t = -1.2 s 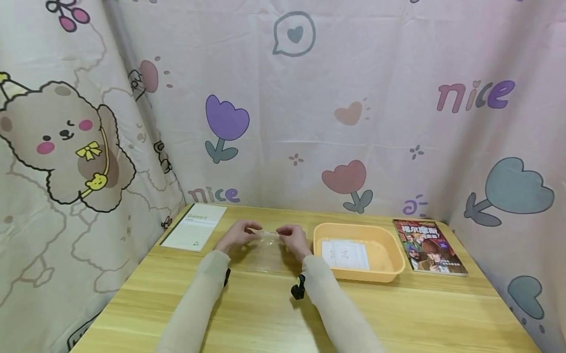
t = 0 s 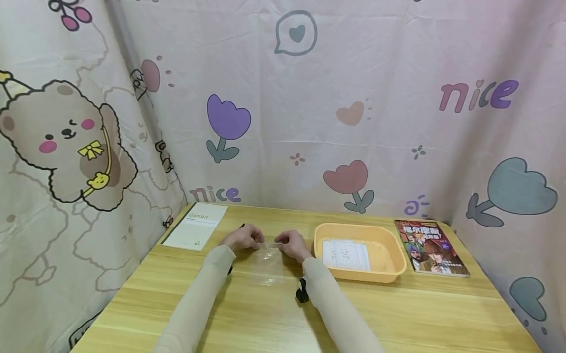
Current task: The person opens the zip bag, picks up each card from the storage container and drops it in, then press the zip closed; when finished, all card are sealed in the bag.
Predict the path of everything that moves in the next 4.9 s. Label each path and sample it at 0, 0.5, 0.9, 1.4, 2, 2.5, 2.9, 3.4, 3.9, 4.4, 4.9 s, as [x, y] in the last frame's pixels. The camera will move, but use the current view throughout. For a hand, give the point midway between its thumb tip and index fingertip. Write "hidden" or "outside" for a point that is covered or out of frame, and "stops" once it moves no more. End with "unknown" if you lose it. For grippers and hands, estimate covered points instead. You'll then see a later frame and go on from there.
clear plastic zip bag: [269, 265] [263, 267] [264, 265] [274, 262] [285, 265] [291, 263] [294, 256] [297, 255] [298, 253] [301, 250] [302, 250]
left hand: [255, 249] [261, 245] [266, 238] [273, 234] [283, 238] [294, 238] [291, 230] [294, 231] [296, 235] stops
right hand: [271, 247] [271, 254] [271, 246] [279, 239] [286, 241] [295, 245] [298, 244] [297, 243] [295, 244] [297, 242] [296, 239]

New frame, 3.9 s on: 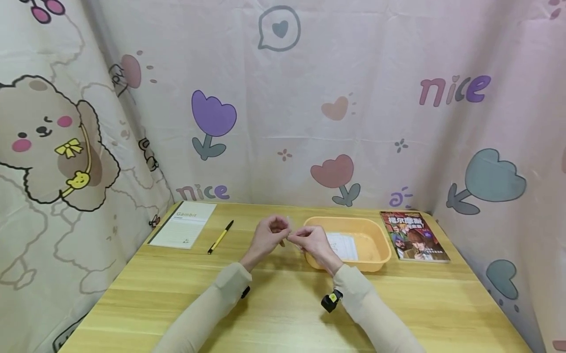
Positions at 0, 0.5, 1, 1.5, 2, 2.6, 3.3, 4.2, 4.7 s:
left hand: [284, 230] [286, 229] [286, 229] [279, 226] [281, 226] [278, 226] [272, 227] stops
right hand: [283, 239] [285, 236] [285, 233] [293, 230] [286, 233] [287, 239] [291, 231] [291, 233] [292, 226]

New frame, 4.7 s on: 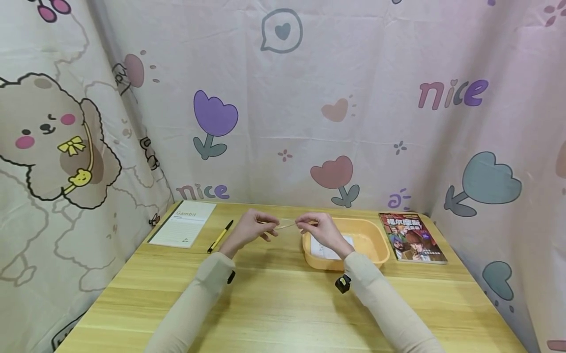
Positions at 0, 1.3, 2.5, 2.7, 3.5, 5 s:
white card with handwriting: [331, 251] [331, 251] [335, 248] [336, 248] [334, 243] [318, 224]
right hand: [292, 225] [324, 228] [334, 245] [334, 245] [335, 233] [324, 212]

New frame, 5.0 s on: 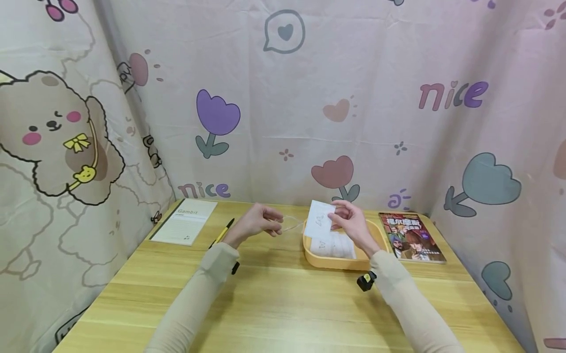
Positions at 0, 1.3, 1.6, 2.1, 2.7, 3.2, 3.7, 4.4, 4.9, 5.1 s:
white card with handwriting: [319, 221] [300, 199] [298, 207] [294, 214] [291, 219] [289, 224] [288, 231] stops
right hand: [325, 211] [311, 198] [305, 202] [299, 208] [294, 212] [293, 217] [294, 218] [306, 220] [320, 228] [323, 235]

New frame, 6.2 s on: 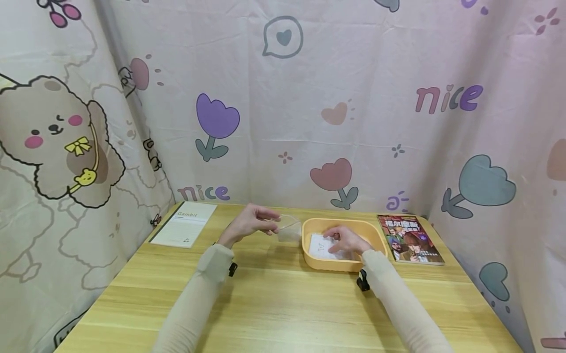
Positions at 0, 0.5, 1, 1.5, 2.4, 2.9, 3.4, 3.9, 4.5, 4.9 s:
white card with handwriting: [321, 246] [321, 246] [321, 245] [322, 242] [322, 233] [320, 224] [318, 217] [312, 205] [297, 201] [296, 206]
right hand: [322, 247] [323, 245] [322, 245] [324, 238] [324, 223] [324, 215] [323, 209] [319, 199] [306, 196] [302, 200]

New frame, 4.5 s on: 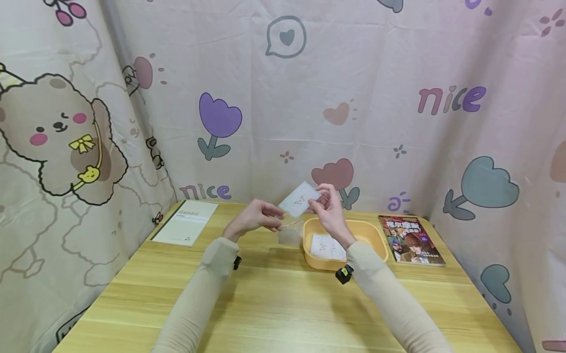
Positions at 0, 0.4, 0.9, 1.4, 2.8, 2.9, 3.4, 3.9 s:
white card with handwriting: [299, 200] [298, 206] [294, 211] [292, 216] [290, 233] stops
right hand: [308, 196] [303, 199] [297, 204] [294, 209] [297, 216] [298, 216] [309, 223] [320, 232]

